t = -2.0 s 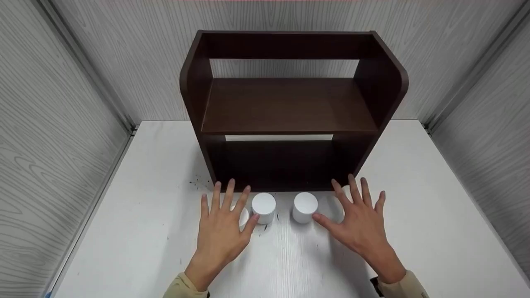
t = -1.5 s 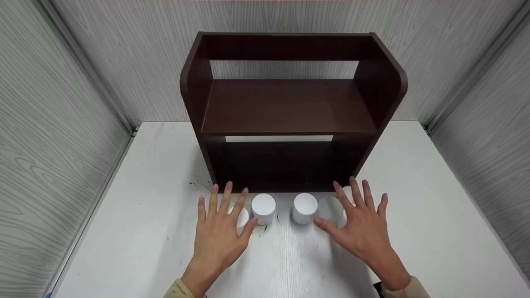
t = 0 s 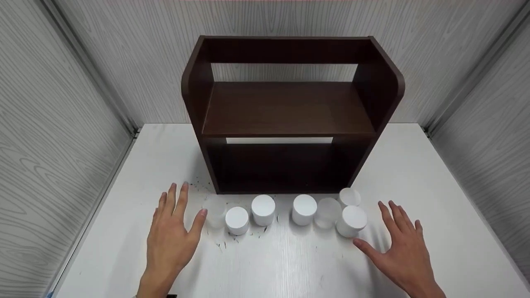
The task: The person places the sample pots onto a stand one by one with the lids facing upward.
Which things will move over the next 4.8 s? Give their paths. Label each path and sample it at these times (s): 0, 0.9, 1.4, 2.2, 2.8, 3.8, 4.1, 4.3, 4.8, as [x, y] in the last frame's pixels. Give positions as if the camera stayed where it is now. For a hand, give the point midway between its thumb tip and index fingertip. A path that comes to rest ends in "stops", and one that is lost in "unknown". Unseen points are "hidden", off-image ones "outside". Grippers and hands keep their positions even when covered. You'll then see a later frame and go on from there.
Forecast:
left hand: [193, 193] [189, 173] [194, 162] [204, 151] [207, 148] stops
right hand: [364, 218] [360, 215] [356, 213] [354, 212] [351, 213] [350, 214] [350, 214] [351, 214] [357, 209]

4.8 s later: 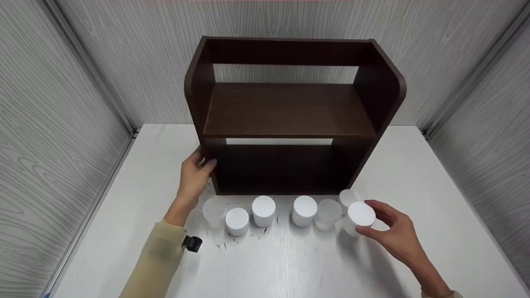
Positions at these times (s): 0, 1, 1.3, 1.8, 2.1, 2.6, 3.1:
white plastic sample pot: [359, 219] [335, 175] [319, 157] [290, 125] [273, 112] [256, 95] [238, 84]
right hand: [357, 210] [334, 167] [319, 147] [289, 114] [270, 98] [253, 81] [234, 70]

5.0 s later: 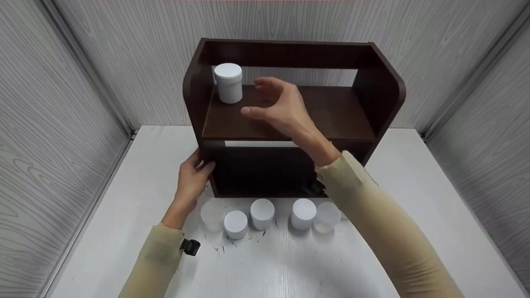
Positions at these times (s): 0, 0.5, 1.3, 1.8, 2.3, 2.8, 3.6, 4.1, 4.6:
right hand: [245, 92] [271, 147] [334, 213] [346, 220] [353, 217] [350, 215] [352, 201] [348, 200] [347, 199]

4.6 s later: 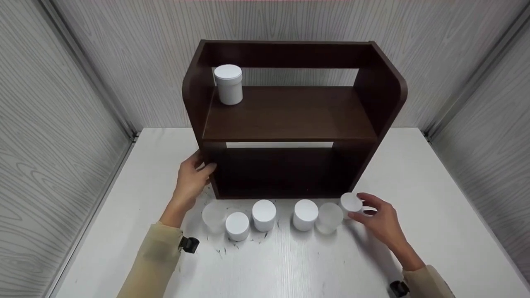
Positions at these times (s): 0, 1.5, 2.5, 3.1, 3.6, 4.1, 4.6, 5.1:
white plastic sample pot: [350, 205] [352, 208] [353, 209] [357, 207] [358, 203] [347, 197] [331, 173] [295, 137]
right hand: [349, 200] [348, 202] [349, 203] [355, 199] [356, 194] [346, 188] [329, 166] [293, 128]

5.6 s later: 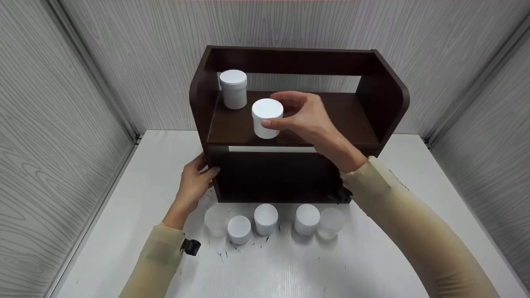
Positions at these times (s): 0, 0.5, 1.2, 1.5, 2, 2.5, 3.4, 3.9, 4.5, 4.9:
white plastic sample pot: [267, 118] [251, 106] [236, 108] [233, 109] stops
right hand: [263, 108] [246, 95] [232, 97] [228, 98] [227, 99] [228, 98] [267, 131] [317, 190] [338, 214] [338, 217]

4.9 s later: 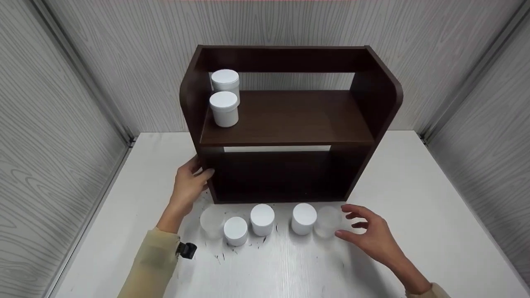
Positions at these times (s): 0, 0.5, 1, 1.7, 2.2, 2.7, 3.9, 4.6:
translucent plastic sample pot: [328, 222] [328, 222] [328, 222] [329, 223] [330, 223] [332, 224] [335, 216] [336, 190]
right hand: [335, 215] [330, 215] [327, 214] [328, 214] [328, 215] [329, 215] [333, 207] [337, 179]

